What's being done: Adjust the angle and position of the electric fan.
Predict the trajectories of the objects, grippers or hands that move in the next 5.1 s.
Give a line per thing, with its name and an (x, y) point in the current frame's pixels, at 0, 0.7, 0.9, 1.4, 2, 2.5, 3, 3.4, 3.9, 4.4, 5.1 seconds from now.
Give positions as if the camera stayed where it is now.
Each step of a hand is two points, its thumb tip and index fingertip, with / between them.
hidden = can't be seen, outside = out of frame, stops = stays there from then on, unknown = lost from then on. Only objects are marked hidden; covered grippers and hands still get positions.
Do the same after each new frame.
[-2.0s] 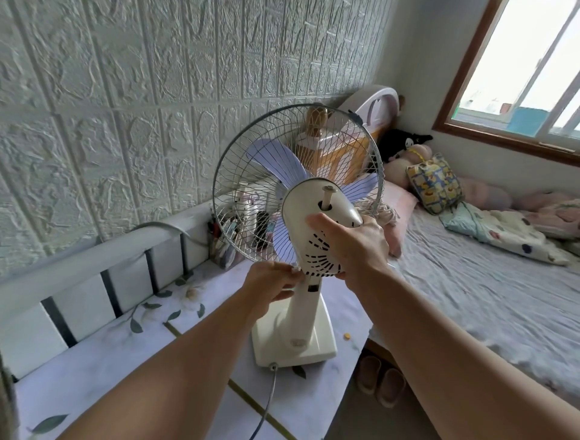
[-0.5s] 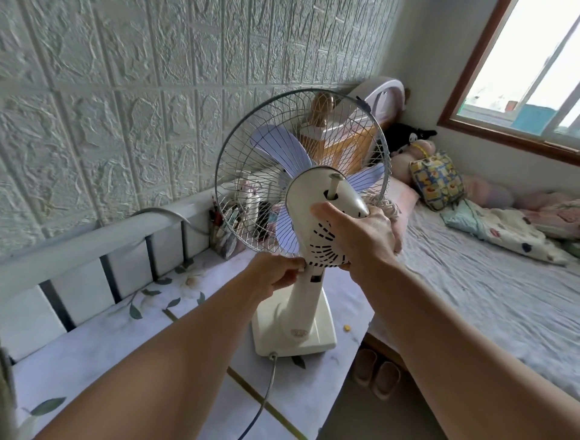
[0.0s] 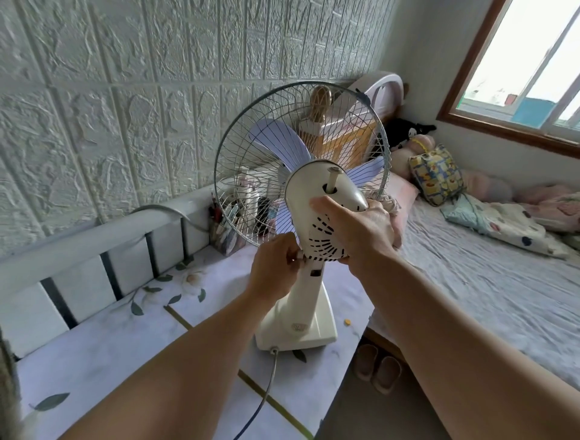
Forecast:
white electric desk fan with blue blades: (311, 204) (312, 202) (314, 202) (322, 212) (313, 213) (303, 214) (301, 216) (296, 207) (305, 210) (297, 212) (293, 212)
left hand: (298, 260)/(292, 260) (303, 271)/(295, 240) (300, 273)/(291, 241) (315, 288)/(296, 258) (324, 274)/(297, 265) (301, 287)/(281, 270) (279, 293)/(270, 274) (271, 298)/(242, 276) (275, 296)/(251, 271) (261, 288)/(246, 260) (260, 277)/(243, 256)
right hand: (318, 198)/(347, 205) (310, 189)/(345, 201) (336, 213)/(359, 214) (347, 274)/(362, 248) (324, 321)/(326, 291) (304, 340)/(309, 306) (277, 344)/(300, 322) (297, 292)/(308, 286) (310, 305)/(325, 311) (303, 311)/(323, 319) (296, 315)/(316, 314)

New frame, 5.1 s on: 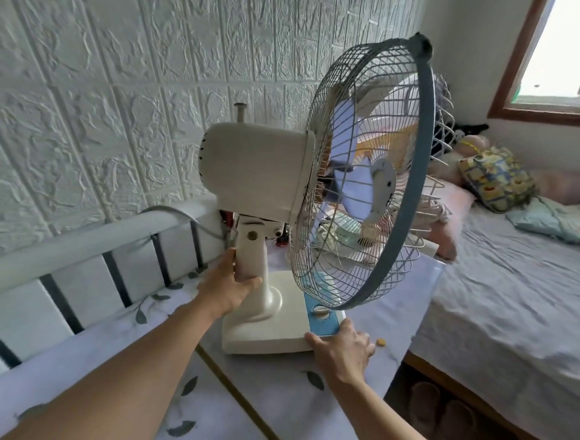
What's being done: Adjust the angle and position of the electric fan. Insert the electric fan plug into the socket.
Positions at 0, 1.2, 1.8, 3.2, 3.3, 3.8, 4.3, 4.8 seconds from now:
left hand: (263, 278)/(247, 255) (212, 341)/(190, 299) outside unknown
right hand: (311, 328)/(338, 329) (284, 384)/(327, 344) outside/(251, 423) unknown

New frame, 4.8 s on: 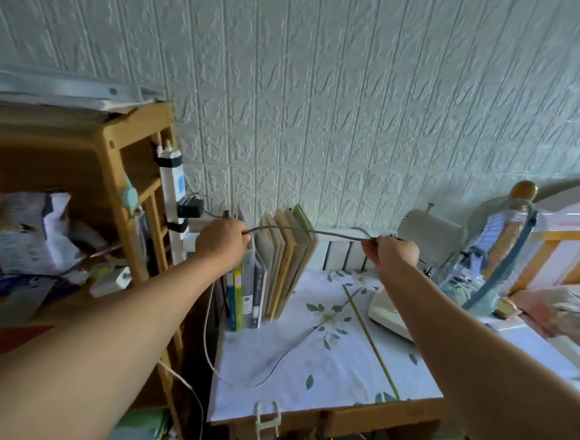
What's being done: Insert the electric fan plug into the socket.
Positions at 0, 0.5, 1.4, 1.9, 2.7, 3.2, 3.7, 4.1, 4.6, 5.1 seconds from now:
white electric desk fan with blue blades: (453, 259) (453, 259) (453, 259) (453, 259) (453, 259) (453, 259) (453, 259) (453, 259) (442, 250) (433, 251)
grey fan plug with cord: (375, 240) (374, 225) (304, 204) (282, 221) (276, 233) (274, 231) (274, 231) (274, 231) hidden hidden
left hand: (247, 230)/(240, 243) (266, 239)/(270, 234) (257, 205)/(261, 208) (223, 224)/(230, 224) (259, 226)/(261, 215) (308, 325)/(307, 323) (300, 330)/(301, 331) (330, 333)/(328, 318) (393, 319)/(381, 300) (385, 317)/(373, 301)
right hand: (378, 241)/(377, 239) (374, 224)/(379, 220) (305, 202)/(305, 209) (284, 218)/(285, 217) (315, 238)/(317, 227) (361, 309)/(358, 299) (384, 342)/(382, 327) (410, 349)/(416, 339) (429, 346)/(442, 330) (429, 347)/(437, 331)

